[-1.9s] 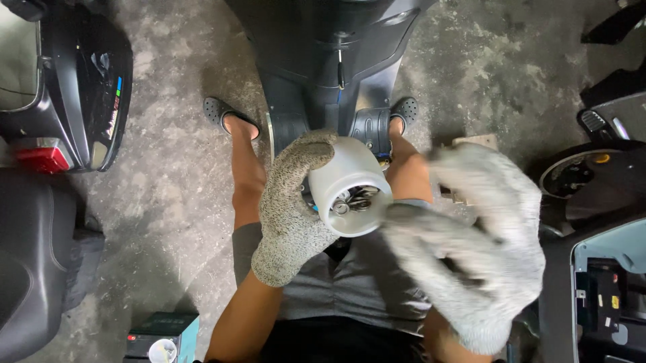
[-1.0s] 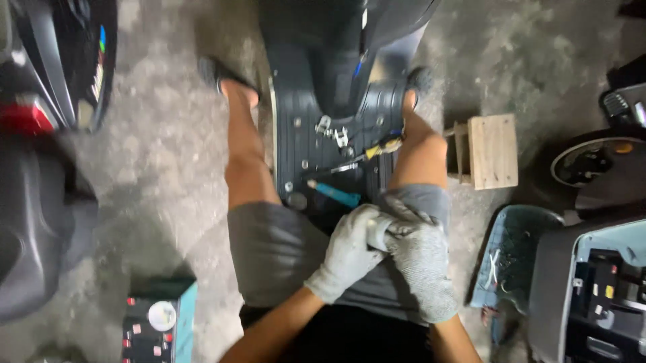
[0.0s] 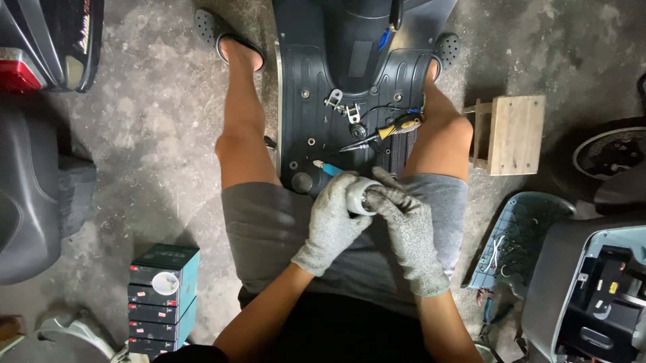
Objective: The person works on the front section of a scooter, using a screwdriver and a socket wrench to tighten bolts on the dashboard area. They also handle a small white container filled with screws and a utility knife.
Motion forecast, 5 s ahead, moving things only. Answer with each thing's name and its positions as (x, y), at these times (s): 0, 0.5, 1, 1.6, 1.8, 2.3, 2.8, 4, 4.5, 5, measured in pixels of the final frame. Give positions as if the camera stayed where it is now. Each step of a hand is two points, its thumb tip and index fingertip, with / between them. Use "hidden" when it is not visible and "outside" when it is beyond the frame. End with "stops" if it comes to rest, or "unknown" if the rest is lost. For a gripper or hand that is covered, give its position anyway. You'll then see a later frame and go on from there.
small white container of screws: (361, 197) (323, 175) (299, 161) (301, 120) (298, 111) (308, 114) stops
silver U-shaped metal bracket: (334, 99) (334, 99) (334, 99) (334, 99) (334, 99) (338, 93) (376, 122) (394, 159) (399, 157) (401, 155)
left hand: (371, 219)/(356, 177) (343, 192)/(311, 162) (310, 177)/(288, 146) (310, 137)/(295, 116) (305, 130)/(290, 103) (336, 106)/(338, 94) (367, 139)/(368, 124) (369, 184)/(378, 174) (364, 175)/(383, 152) (370, 176)/(388, 157)
right hand: (373, 199)/(371, 186) (361, 177)/(359, 164) (314, 166)/(316, 158) (326, 194)/(328, 177) (338, 211)/(340, 196) (332, 204)/(336, 194) (376, 153)/(392, 132) (380, 164)/(378, 155) (382, 163)/(375, 151) (385, 163)/(377, 149)

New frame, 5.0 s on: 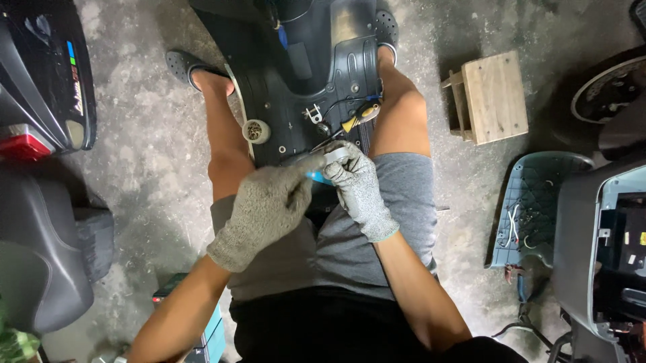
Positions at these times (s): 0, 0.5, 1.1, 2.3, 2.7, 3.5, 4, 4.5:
silver U-shaped metal bracket: (335, 156) (333, 159) (340, 157) (338, 209) (321, 210) (330, 191) stops
small metal nut: hidden (315, 168) (288, 135) stops
left hand: (306, 182)/(319, 162) (307, 184)/(307, 158) (288, 144)/(285, 142) (338, 227)/(323, 208) (324, 226)/(309, 214) (282, 164)/(275, 152) (276, 160)/(272, 158) (278, 164)/(276, 161)
right hand: (328, 165)/(326, 152) (326, 166)/(324, 153) (334, 168)/(331, 162) (333, 218)/(331, 211) (322, 217)/(323, 217) (326, 191)/(326, 193) (325, 189)/(323, 187) (324, 188)/(324, 186)

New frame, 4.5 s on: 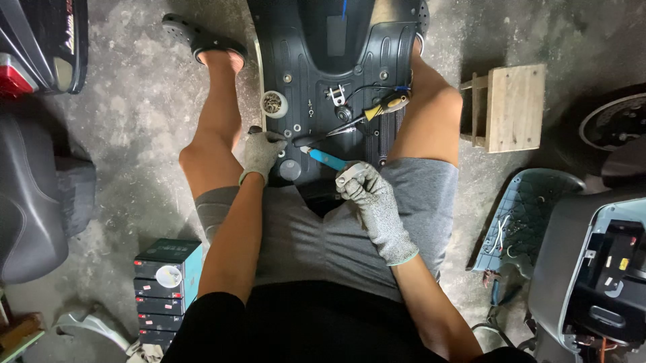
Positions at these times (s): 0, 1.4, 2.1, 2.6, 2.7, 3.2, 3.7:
silver U-shaped metal bracket: (348, 179) (353, 171) (351, 171) (350, 173) (351, 173) (313, 118) (299, 133)
left hand: (284, 144)/(281, 140) (273, 154)/(272, 152) (276, 152)/(276, 143) (278, 151)/(274, 149) (276, 152)/(273, 149) (278, 158)/(271, 151) (270, 160)/(269, 154)
right hand: (343, 180)/(342, 178) (350, 170)/(347, 172) (350, 170)/(346, 169) (350, 172)/(344, 172) (351, 172)/(344, 173) (314, 128)/(310, 118) (294, 145)/(300, 137)

